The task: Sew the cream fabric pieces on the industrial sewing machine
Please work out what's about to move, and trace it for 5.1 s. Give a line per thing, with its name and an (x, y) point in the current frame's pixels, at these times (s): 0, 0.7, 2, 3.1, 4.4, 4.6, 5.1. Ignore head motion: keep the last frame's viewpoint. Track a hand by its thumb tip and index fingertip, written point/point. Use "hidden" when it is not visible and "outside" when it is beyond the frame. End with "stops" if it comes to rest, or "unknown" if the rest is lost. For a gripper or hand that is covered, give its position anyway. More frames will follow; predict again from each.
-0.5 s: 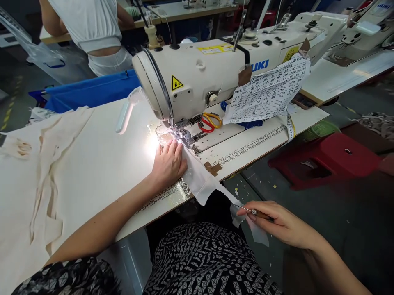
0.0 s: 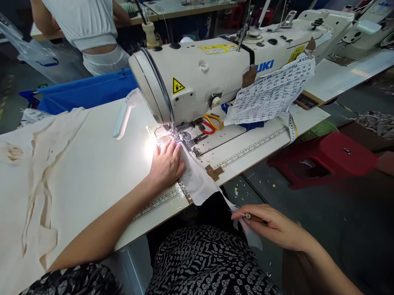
pale cream fabric piece: (196, 176) (194, 174) (189, 160) (189, 164) (190, 162) (189, 162) (196, 191)
wooden-handled awl: (248, 216) (245, 209) (215, 178) (217, 191) (212, 180) (212, 180) (219, 184)
white elastic tape: hidden (211, 183) (202, 168) (204, 175) (202, 170) (201, 169) (201, 166)
left hand: (182, 159)/(179, 144) (186, 163)/(186, 152) (186, 161)/(187, 153) (182, 159)/(184, 149) (182, 164)/(188, 152) (181, 162)/(187, 151) (176, 150)/(181, 150)
right hand: (241, 218)/(230, 220) (239, 209)/(226, 213) (212, 181)/(204, 176) (209, 193)/(204, 191) (205, 184)/(200, 185) (204, 183)/(198, 184) (203, 190)/(188, 189)

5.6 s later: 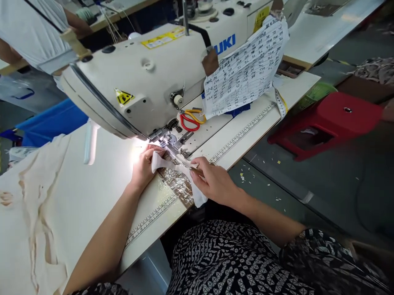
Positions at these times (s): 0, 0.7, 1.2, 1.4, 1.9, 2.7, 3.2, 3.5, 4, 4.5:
pale cream fabric piece: (172, 166) (164, 161) (165, 159) (166, 159) (172, 166) (182, 168) (183, 171) (182, 166) (178, 162) (176, 162)
wooden-handled awl: (192, 166) (179, 160) (177, 160) (176, 160) (184, 165) (221, 195) (209, 191) (210, 184) (200, 176) (191, 170)
white elastic tape: (182, 160) hidden hidden hidden hidden (199, 180) (196, 175) hidden hidden hidden
left hand: (165, 152)/(166, 154) (166, 150)/(165, 153) (166, 152)/(161, 154) (167, 151)/(162, 154) (163, 157)/(169, 155) (169, 162)/(174, 152) (164, 164)/(172, 152) (166, 159)/(172, 151) (163, 160)/(170, 152) (162, 160)/(170, 153)
right hand: (191, 173)/(190, 166) (180, 161)/(178, 162) (180, 162)/(179, 163) (181, 162)/(180, 162) (193, 171)/(188, 169) (220, 199)/(211, 199) (201, 202)/(199, 200) (206, 187)/(200, 188) (199, 181)/(192, 181) (191, 174)/(185, 174)

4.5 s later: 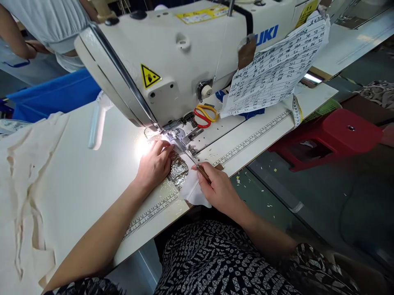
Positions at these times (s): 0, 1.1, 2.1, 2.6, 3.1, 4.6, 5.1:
pale cream fabric piece: (183, 157) (176, 167) (172, 161) (172, 160) (170, 161) (185, 173) (188, 169)
wooden-handled awl: (199, 168) (183, 162) (183, 154) (185, 154) (183, 153) (208, 185) (206, 178)
left hand: (168, 154)/(176, 148) (171, 154)/(173, 144) (169, 142)/(169, 145) (167, 143)/(169, 145) (169, 144)/(169, 146) (175, 157)/(180, 148) (177, 159)/(180, 146)
right hand: (199, 173)/(192, 172) (186, 167)/(178, 163) (189, 158)/(185, 157) (190, 158)/(185, 156) (188, 157)/(184, 154) (214, 191)/(208, 188) (211, 183)/(206, 181)

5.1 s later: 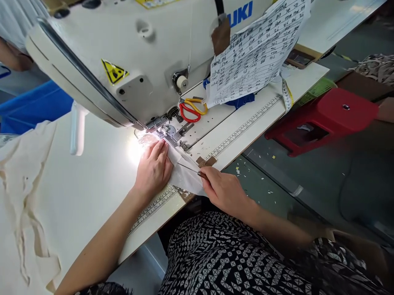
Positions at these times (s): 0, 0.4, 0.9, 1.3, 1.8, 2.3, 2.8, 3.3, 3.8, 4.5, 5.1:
pale cream fabric piece: (180, 166) (179, 163) (174, 157) (163, 147) (163, 148) (154, 142) (146, 143) (140, 140) (133, 137) (122, 124) (120, 118)
wooden-handled awl: (199, 173) (192, 167) (186, 165) (178, 161) (183, 164) (207, 169) (213, 166) (215, 165) (207, 166) (172, 156) (170, 154)
left hand: (169, 157)/(171, 143) (172, 161)/(174, 148) (173, 164)/(174, 149) (166, 157)/(169, 146) (167, 159)/(171, 152) (175, 162)/(175, 148) (176, 164)/(176, 149) (172, 166)/(174, 150) (171, 161)/(172, 146) (163, 158)/(171, 146) (161, 155)/(167, 143)
right hand: (205, 177)/(199, 176) (199, 171)/(195, 170) (193, 170)/(189, 168) (184, 165)/(182, 164) (188, 170)/(185, 167) (211, 174)/(208, 174) (214, 172)/(212, 170) (216, 171)/(213, 168) (207, 172)/(201, 168) (174, 162)/(170, 158) (173, 158)/(172, 157)

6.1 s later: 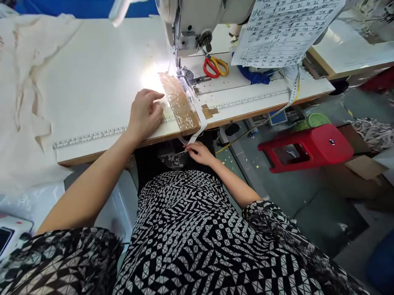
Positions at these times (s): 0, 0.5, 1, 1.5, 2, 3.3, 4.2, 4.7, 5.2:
wooden-handled awl: (188, 150) (198, 157) (189, 155) (189, 159) (186, 158) (187, 157) (190, 155) stops
white elastic tape: (203, 121) (204, 126) (203, 126) (201, 126) (201, 127) (193, 120) (196, 119) (199, 120) (199, 120)
left hand: (159, 103)/(166, 98) (190, 177)/(196, 167) (190, 174)/(193, 169) (182, 176)/(186, 172) (179, 175)/(182, 170) (177, 175)/(178, 170) (173, 174)/(175, 170) (173, 175)/(177, 169) (173, 179)/(175, 173)
right hand: (189, 152)/(184, 154) (196, 164)/(193, 162) (187, 163)/(189, 157) (188, 164)/(188, 162) (188, 163)/(185, 163) (190, 162)/(185, 162) (189, 160)/(185, 159) stops

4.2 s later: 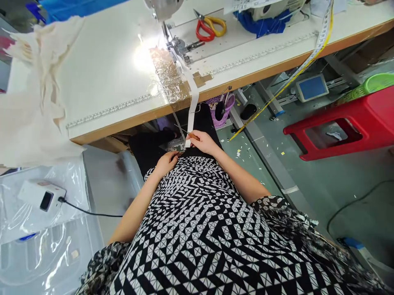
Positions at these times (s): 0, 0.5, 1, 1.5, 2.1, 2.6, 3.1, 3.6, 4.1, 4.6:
wooden-handled awl: (190, 135) (191, 134) (191, 134) (194, 132) (202, 128) (199, 129) stops
left hand: (177, 157)/(180, 153) (177, 157)/(181, 153) (176, 161)/(180, 156) (177, 159)/(181, 155) (183, 153)/(187, 150) (180, 155)/(184, 151) (181, 150)/(184, 146) (177, 153)/(179, 150) (176, 155)/(177, 150) (176, 156)/(180, 152)
right hand: (190, 140)/(186, 140) (190, 139)/(187, 140) (189, 140)/(187, 140) (192, 137)/(189, 137) (199, 132)/(196, 131) (197, 133)/(193, 132) stops

